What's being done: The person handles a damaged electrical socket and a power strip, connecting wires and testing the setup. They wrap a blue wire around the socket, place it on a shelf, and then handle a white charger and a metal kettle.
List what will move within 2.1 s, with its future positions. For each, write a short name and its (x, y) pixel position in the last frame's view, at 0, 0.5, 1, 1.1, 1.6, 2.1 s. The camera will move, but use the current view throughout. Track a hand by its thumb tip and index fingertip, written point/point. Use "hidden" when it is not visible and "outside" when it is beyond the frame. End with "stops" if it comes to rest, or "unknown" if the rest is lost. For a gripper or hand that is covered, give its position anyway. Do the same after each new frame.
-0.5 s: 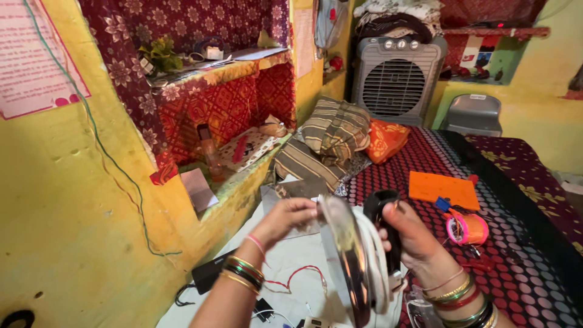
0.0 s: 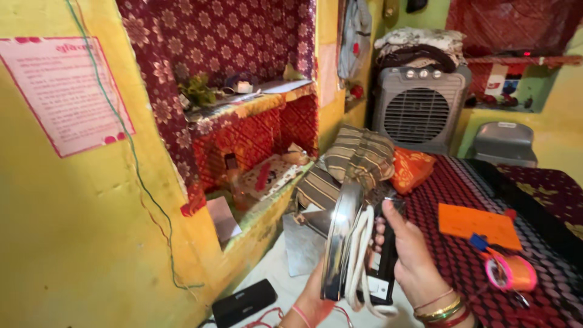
clothes iron with black handle and wrapped white cord: (358, 251) (305, 227) (296, 163) (301, 157) (279, 113) (301, 89)
left hand: (332, 243)/(362, 243) (288, 216)/(311, 209) (264, 169)/(281, 154) (278, 168)/(286, 161) (259, 127)/(277, 123) (266, 113)/(258, 107)
right hand: (389, 204)/(382, 221) (320, 202)/(322, 210) (321, 150)/(321, 156) (320, 139)/(320, 146) (284, 136)/(302, 107) (311, 92)/(319, 86)

